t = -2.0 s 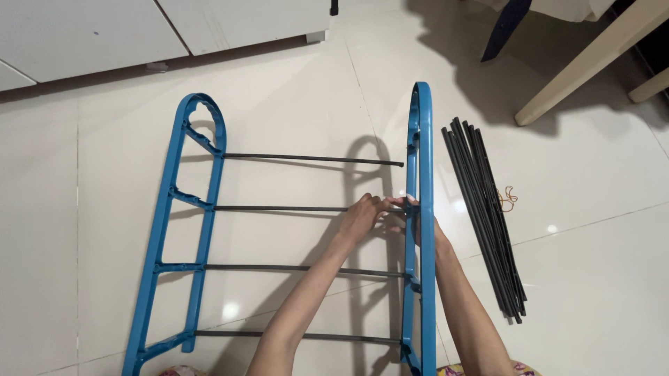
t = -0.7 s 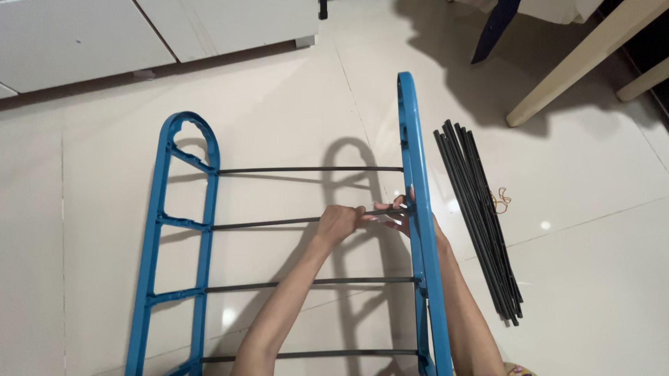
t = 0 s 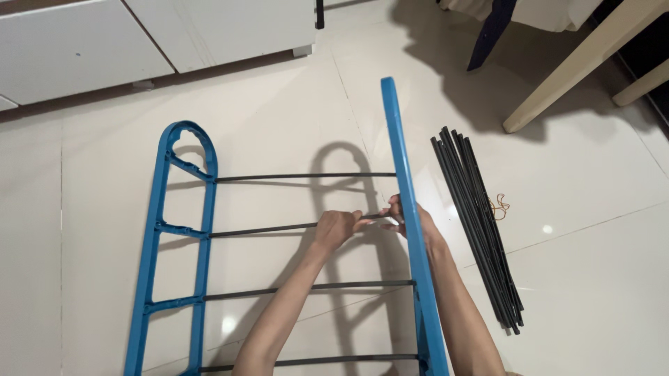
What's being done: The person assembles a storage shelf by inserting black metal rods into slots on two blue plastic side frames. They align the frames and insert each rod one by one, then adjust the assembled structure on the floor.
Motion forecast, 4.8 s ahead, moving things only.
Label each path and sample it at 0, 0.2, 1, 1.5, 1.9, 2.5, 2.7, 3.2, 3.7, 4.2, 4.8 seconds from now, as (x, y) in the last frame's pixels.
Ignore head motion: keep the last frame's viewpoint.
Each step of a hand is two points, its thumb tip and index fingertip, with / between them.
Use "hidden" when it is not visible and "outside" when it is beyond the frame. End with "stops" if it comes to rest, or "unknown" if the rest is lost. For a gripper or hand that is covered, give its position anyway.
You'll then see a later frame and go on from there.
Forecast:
blue plastic side frame: (413, 232) (398, 241) (399, 249) (400, 250) (395, 251) (401, 250) (403, 251) (409, 247) (410, 246) stops
black metal rod: (307, 226) (295, 227) (293, 230) stops
black metal rod: (307, 175) (307, 175) (307, 175) (307, 175) (288, 182) (294, 182) (294, 182) (296, 179) (294, 177) (294, 173) (291, 172)
left hand: (371, 223)/(352, 222) (358, 227)/(341, 225) (357, 230)/(347, 227) (349, 220)/(346, 207) (340, 189)/(348, 173) (350, 195)/(342, 181) (350, 187)/(344, 178) (344, 183)/(349, 177) (346, 179)/(351, 175) stops
right hand: (401, 194)/(388, 199) (395, 201)/(383, 201) (397, 203)/(389, 200) (387, 188)/(405, 159) (388, 195)/(403, 162) (400, 201)/(413, 167) (401, 205)/(413, 170) (411, 201)/(424, 166) (413, 196)/(429, 164) (417, 194)/(434, 162) (417, 190)/(432, 159)

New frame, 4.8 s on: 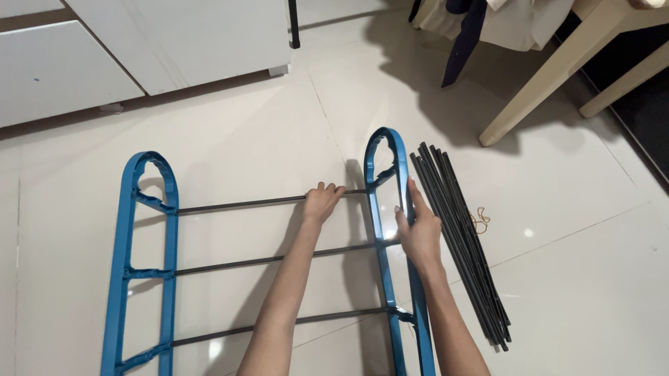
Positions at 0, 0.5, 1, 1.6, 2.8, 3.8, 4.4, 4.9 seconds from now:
left hand: (331, 196)/(336, 189) (330, 195)/(338, 187) (335, 203)/(340, 197) (341, 204)/(347, 198) (340, 195)/(358, 184) (352, 200)/(355, 191) (376, 178)/(360, 196) (356, 201)/(357, 196)

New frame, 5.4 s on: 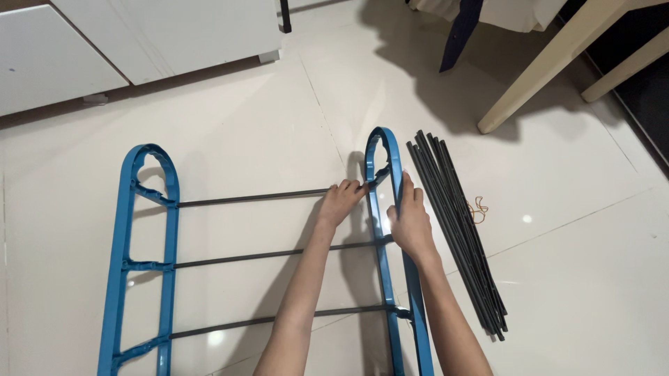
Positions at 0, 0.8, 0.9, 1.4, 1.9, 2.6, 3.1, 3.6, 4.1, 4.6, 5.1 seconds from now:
left hand: (350, 196)/(364, 185) (347, 194)/(358, 185) (346, 196)/(358, 186) (346, 194)/(357, 187) (350, 193)/(356, 188) (353, 193)/(359, 189) (354, 190)/(352, 191) (348, 191)/(354, 188) (355, 192)/(358, 189) (355, 197)/(340, 198) (356, 196)/(343, 195)
right hand: (395, 211)/(409, 171) (394, 209)/(410, 173) (395, 210)/(410, 172) (398, 208)/(412, 173) (390, 207)/(405, 170) (391, 208)/(406, 172) (397, 196)/(400, 182) (380, 196)/(374, 188) (389, 188)/(374, 188) (388, 186)/(371, 190) (390, 186)/(369, 190)

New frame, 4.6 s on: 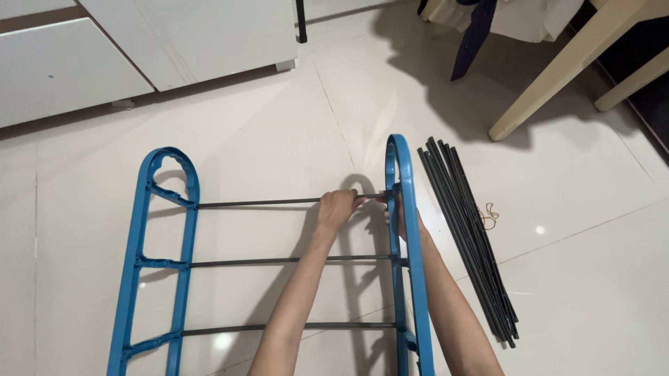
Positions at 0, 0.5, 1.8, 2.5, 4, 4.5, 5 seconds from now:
blue plastic side frame: (408, 272) (409, 271) (409, 268) (408, 260) (408, 250) (411, 242) (413, 235)
blue plastic side frame: (157, 287) (157, 287) (157, 287) (157, 287) (157, 287) (173, 292) (177, 291)
left hand: (366, 199)/(351, 200) (367, 198)/(354, 197) (373, 194)/(355, 198) (330, 228)/(319, 203) (229, 275)/(213, 246) (166, 302)/(172, 270) (175, 302)/(184, 275)
right hand: (400, 190)/(382, 193) (401, 189)/(380, 193) (401, 181)/(387, 207) (417, 177)/(405, 176) (419, 243)/(419, 203) (415, 226)/(423, 194) (417, 248)/(428, 209)

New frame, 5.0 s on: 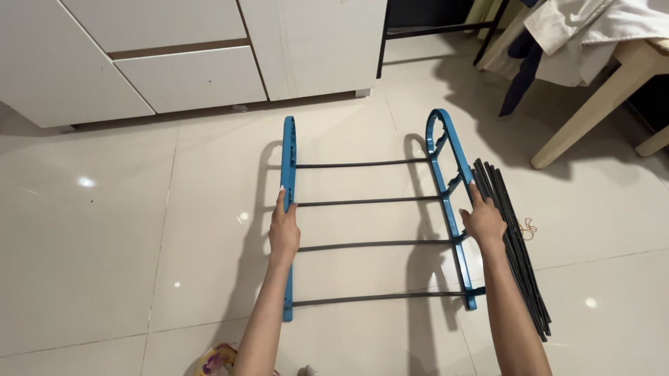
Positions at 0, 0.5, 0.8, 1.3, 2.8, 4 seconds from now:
black metal rod: hidden hidden hidden hidden (535, 240) (409, 196)
left hand: (287, 221)/(294, 206) (297, 220)/(296, 203) (385, 210)/(384, 190) (513, 238)/(516, 213) (514, 241)/(503, 228) (281, 191)/(285, 161)
right hand: (462, 212)/(473, 183) (469, 224)/(474, 196) (462, 232)/(473, 205) (514, 252)/(531, 230) (535, 257)/(541, 250) (414, 203)/(415, 196)

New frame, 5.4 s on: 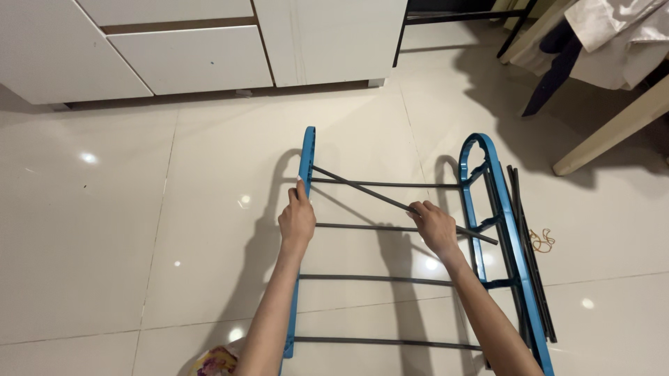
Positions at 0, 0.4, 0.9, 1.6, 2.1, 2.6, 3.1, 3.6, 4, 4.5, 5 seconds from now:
blue plastic side frame: (499, 251) (499, 251) (499, 251) (499, 251) (499, 251) (499, 251) (499, 251) (499, 251) (499, 251) (493, 210) (541, 149)
blue plastic side frame: (298, 240) (299, 238) (307, 221) (295, 231) (295, 231) (295, 231) (295, 231) (295, 231) (300, 216) (303, 195) (295, 139)
black metal rod: (406, 207) (404, 205) (408, 198) (390, 199) (386, 203) (384, 201) (384, 200) (387, 204) (443, 189) (489, 192) (514, 137)
left hand: (304, 203)/(296, 178) (305, 196)/(294, 169) (311, 182)/(303, 152) (367, 222)/(351, 191) (370, 243)/(350, 195) (369, 244)/(350, 196) (366, 242)/(349, 192) (355, 224)/(348, 193) (308, 171)/(300, 145) (310, 156)/(296, 137) (301, 133)/(285, 113)
right hand: (410, 212)/(413, 209) (407, 210)/(410, 206) (413, 202)/(414, 200) (402, 210)/(401, 194) (384, 234)/(398, 200) (386, 232)/(397, 196) (384, 231)/(393, 195) (400, 211)/(400, 205) (435, 179)/(435, 183) (479, 179)/(483, 176) (509, 136)/(517, 127)

